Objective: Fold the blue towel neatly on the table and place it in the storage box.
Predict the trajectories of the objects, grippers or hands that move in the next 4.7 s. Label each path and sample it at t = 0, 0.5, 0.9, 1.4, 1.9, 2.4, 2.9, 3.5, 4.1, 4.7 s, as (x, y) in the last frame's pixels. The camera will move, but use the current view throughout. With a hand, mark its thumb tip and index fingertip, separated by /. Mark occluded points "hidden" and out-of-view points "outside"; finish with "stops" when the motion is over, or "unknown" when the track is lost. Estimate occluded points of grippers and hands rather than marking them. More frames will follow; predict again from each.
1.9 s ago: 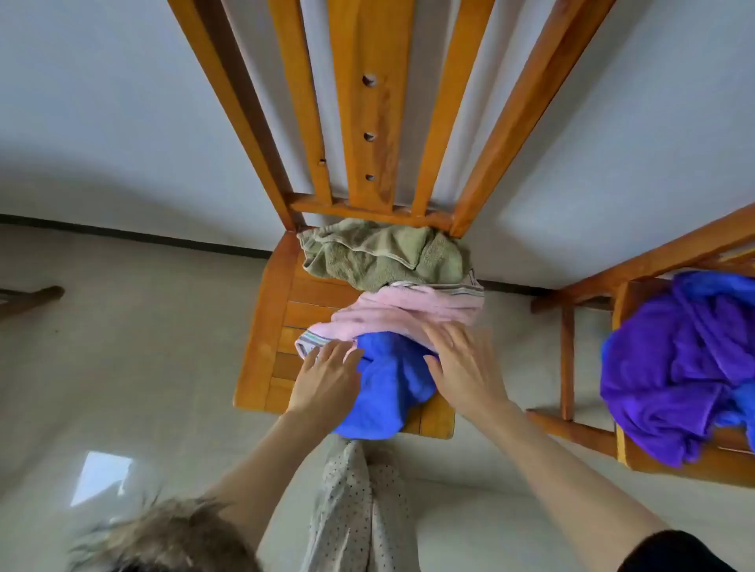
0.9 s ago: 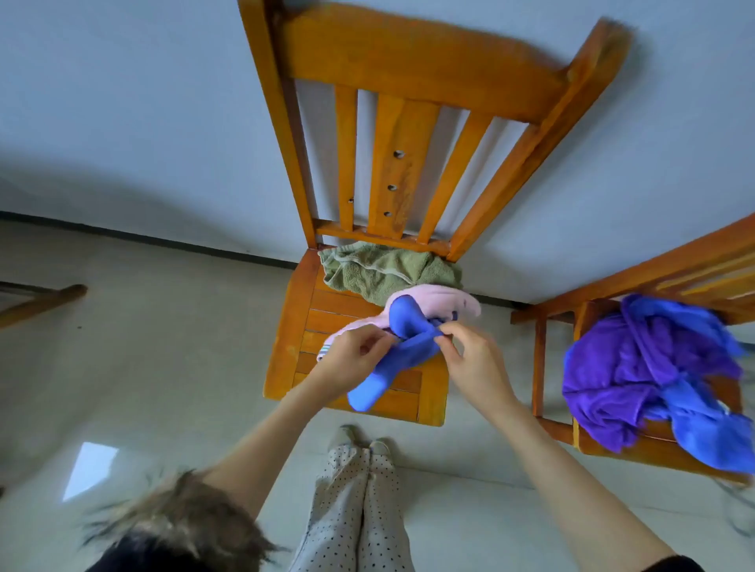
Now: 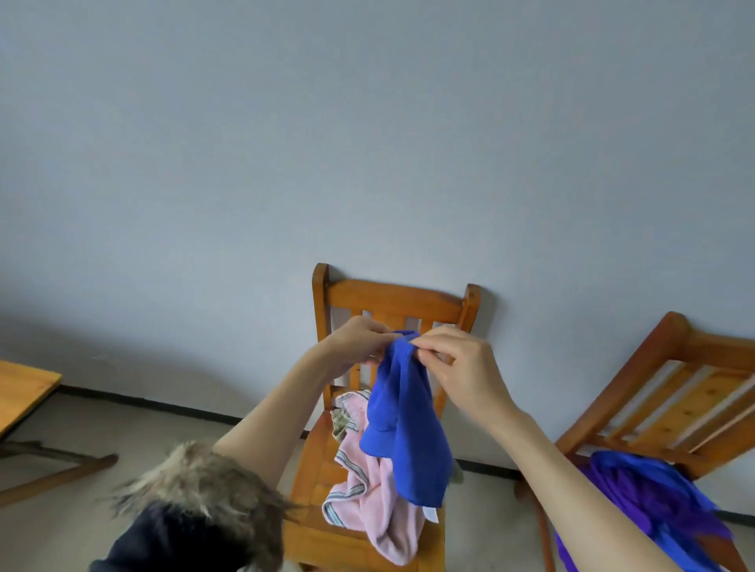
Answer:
blue towel: (408, 419) (256, 377) outside outside outside outside outside outside outside outside
left hand: (402, 337)/(397, 355) (253, 266)/(268, 279) outside outside outside outside outside outside outside outside
right hand: (419, 348)/(409, 343) (282, 306)/(263, 295) (31, 366)/(38, 376) outside outside outside outside outside outside outside

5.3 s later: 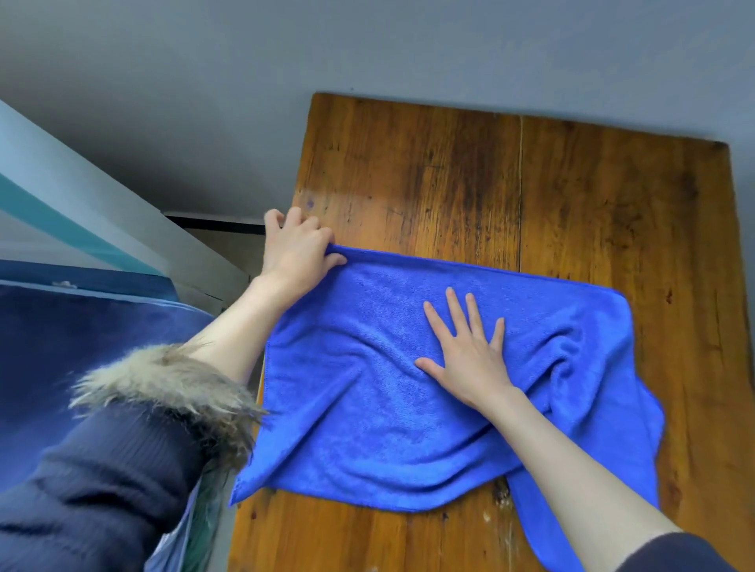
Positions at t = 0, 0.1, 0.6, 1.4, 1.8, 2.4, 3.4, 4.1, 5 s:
blue towel: (454, 383) (452, 381) (454, 379) (466, 375) (486, 373) (508, 372) (511, 376) (515, 383) (489, 376)
left hand: (344, 251)/(323, 245) (318, 226)/(306, 229) (371, 331)/(358, 280) (509, 401)/(513, 346) (530, 385)/(532, 340) (582, 407)/(584, 344) (596, 448)/(607, 391) (621, 499)/(626, 408) (645, 444)/(621, 424)
right hand: (415, 356)/(428, 297) (415, 356)/(428, 297) (418, 340)/(431, 287) (614, 402)/(639, 365) (703, 365)/(691, 347) outside (703, 421)/(728, 380) outside (754, 385)/(737, 408)

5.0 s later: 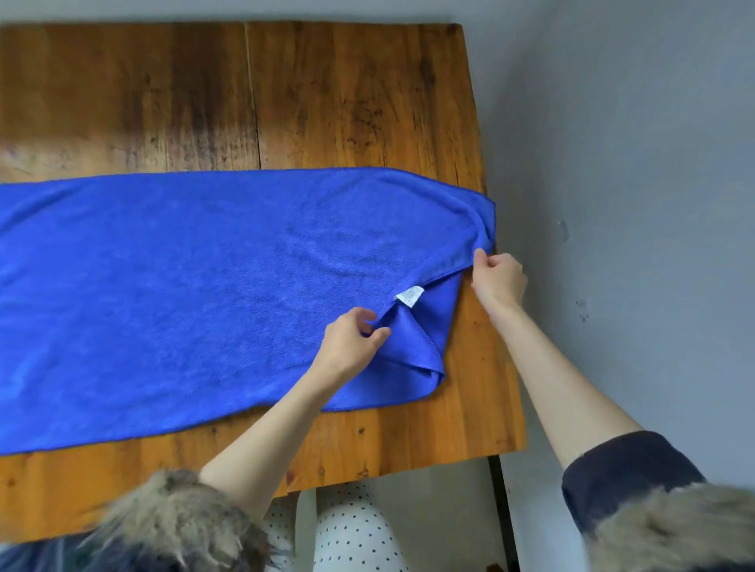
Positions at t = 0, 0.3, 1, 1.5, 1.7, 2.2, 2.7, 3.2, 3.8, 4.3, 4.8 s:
blue towel: (230, 295) (232, 294) (106, 311) (129, 313) (139, 308) (208, 297) (271, 316) (267, 319) (244, 296) (267, 306) (267, 309)
left hand: (384, 324)/(375, 312) (374, 329)/(376, 332) (59, 349)/(35, 366) (21, 391)/(33, 380) (52, 385)/(39, 370) (101, 315)/(99, 294) (165, 272)/(165, 262) (160, 263)/(159, 267) (82, 228)/(81, 229) (123, 250)/(116, 251) (135, 236)/(120, 240)
right hand: (481, 250)/(476, 274) (490, 226)/(485, 234) (177, 139)/(188, 152) (134, 238)/(149, 215) (197, 275)/(191, 222) (274, 312)/(301, 268) (352, 266)/(361, 262) (359, 242)/(368, 235) (310, 144)/(300, 135) (302, 159)/(309, 161) (296, 177)/(306, 184)

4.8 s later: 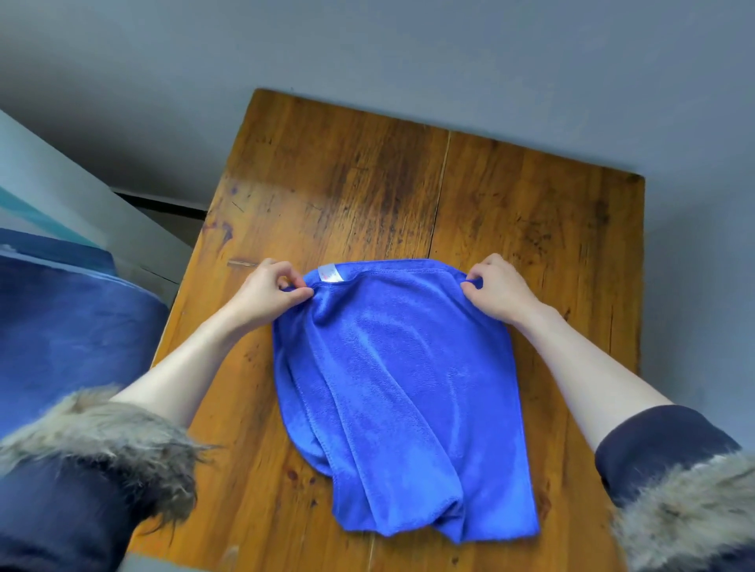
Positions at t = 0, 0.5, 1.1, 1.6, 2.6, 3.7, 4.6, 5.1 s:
blue towel: (403, 395) (402, 397) (399, 399) (400, 399) (498, 203) (447, 250) (451, 239) (396, 454)
left hand: (313, 291)/(303, 292) (306, 278)/(299, 283) (287, 291)/(286, 291) (274, 282)/(277, 283) outside (71, 12)/(85, 11) (188, 182)/(191, 188) (244, 407)/(248, 415)
right hand: (465, 278)/(466, 283) (465, 296)/(476, 311) (460, 309)/(479, 315) (500, 279)/(497, 286) outside outside (752, 253)/(728, 250) (565, 474)/(554, 479)

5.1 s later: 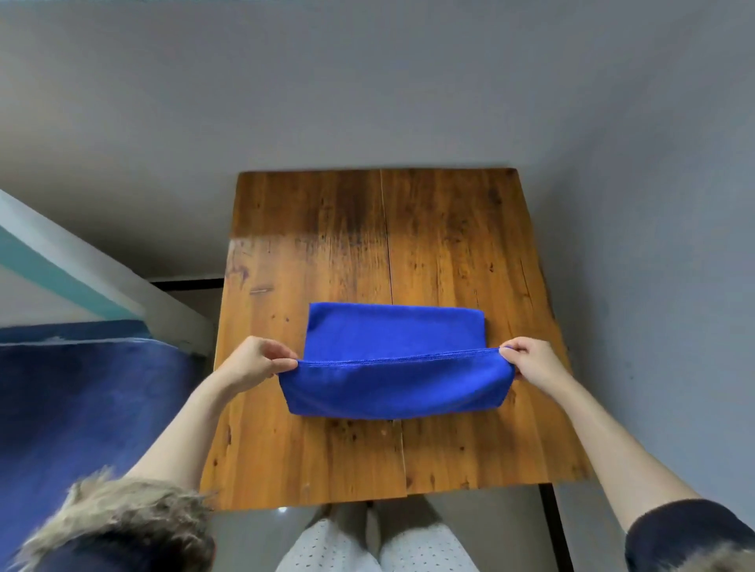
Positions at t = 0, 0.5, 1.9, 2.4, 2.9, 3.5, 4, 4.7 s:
blue towel: (396, 366) (395, 350) (394, 349) (397, 347) (399, 348) (415, 343) (441, 339) (444, 344)
left hand: (296, 360)/(300, 364) (313, 301)/(316, 303) (376, 338)/(375, 315) (307, 341)/(298, 332) (318, 340)/(307, 344) (373, 329)/(367, 317) (472, 334)/(469, 323) (433, 344)/(427, 318)
right hand: (502, 352)/(496, 356) (490, 314)/(485, 315) (417, 341)/(423, 318) (426, 342)/(436, 317) (382, 358)/(391, 332) (452, 360)/(447, 349) (490, 365)/(478, 361) (479, 342)/(483, 350)

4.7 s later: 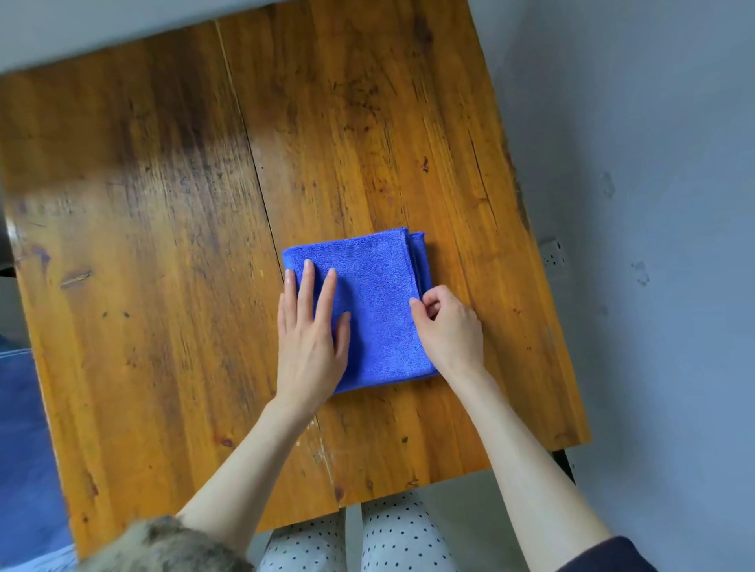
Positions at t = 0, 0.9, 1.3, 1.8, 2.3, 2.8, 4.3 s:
blue towel: (359, 308) (369, 312) (373, 312) (369, 318) (279, 368) outside outside
left hand: (340, 313)/(328, 273) (379, 326)/(370, 284) (313, 309)/(304, 283) (322, 320)/(308, 302) (226, 389)/(213, 365) outside outside
right hand: (412, 295)/(421, 304) (434, 301)/(435, 309) (430, 296)/(440, 299) (417, 306)/(423, 307) (330, 338)/(326, 328) outside outside

